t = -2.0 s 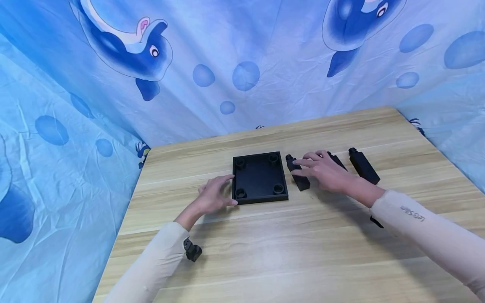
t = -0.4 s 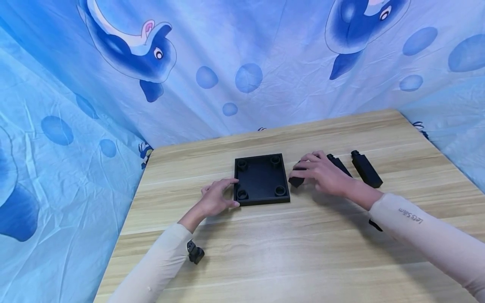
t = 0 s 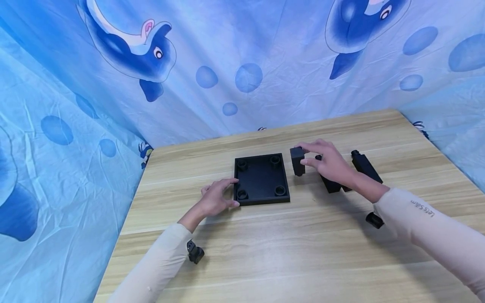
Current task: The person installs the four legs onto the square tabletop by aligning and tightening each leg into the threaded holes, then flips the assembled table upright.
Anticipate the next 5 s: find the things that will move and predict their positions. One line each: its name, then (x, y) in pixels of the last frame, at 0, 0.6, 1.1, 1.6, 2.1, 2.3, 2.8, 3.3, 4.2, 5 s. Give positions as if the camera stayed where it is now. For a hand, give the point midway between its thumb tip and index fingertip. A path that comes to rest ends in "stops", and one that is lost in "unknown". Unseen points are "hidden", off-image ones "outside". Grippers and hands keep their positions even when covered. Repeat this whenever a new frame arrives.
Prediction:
black square table leg with threaded tip: (298, 161) (298, 156) (292, 150) (285, 149) (277, 149) (273, 150) (263, 149) (254, 148) (243, 149) (239, 152)
right hand: (296, 153) (298, 144) (292, 138) (285, 137) (276, 138) (271, 139) (261, 137) (252, 137) (240, 138) (235, 141)

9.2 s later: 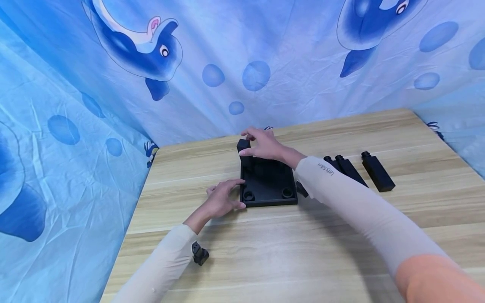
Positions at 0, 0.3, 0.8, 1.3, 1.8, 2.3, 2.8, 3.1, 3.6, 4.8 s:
right hand: (235, 144) (234, 142) (236, 147) (236, 145) (235, 144) (236, 149) (236, 145) (236, 145) (239, 145) (281, 150)

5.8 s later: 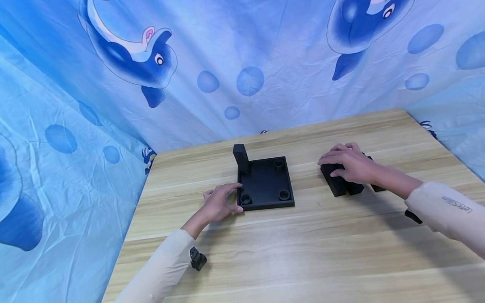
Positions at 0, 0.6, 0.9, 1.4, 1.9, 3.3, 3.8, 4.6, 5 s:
black square table leg with threaded tip: (333, 178) (333, 178) (332, 178) (331, 179) (325, 174) (300, 158) (289, 152) (279, 151) (278, 152)
right hand: (323, 170) (337, 186) (338, 188) (333, 188) (319, 175) (300, 147) (289, 140) (276, 138) (275, 141)

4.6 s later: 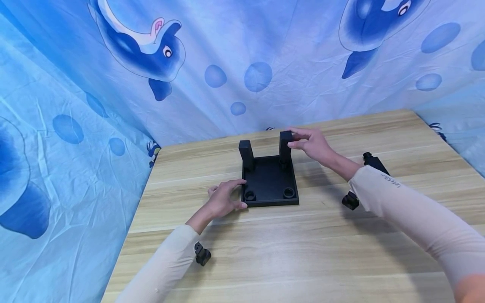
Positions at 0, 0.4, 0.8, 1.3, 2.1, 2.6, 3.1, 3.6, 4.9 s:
right hand: (283, 135) (282, 138) (279, 137) (276, 143) (273, 141) (274, 139) (273, 138) (274, 141) (280, 139)

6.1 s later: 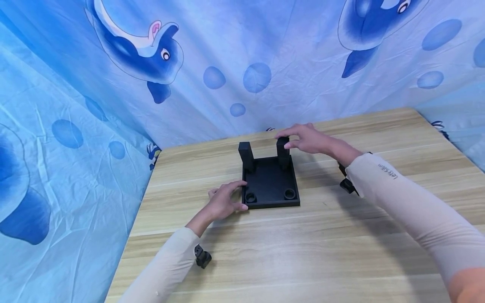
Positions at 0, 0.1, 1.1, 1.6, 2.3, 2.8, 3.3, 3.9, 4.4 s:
right hand: (277, 142) (277, 142) (276, 142) (276, 142) (303, 141) (322, 151) (344, 162) (360, 179) (362, 185)

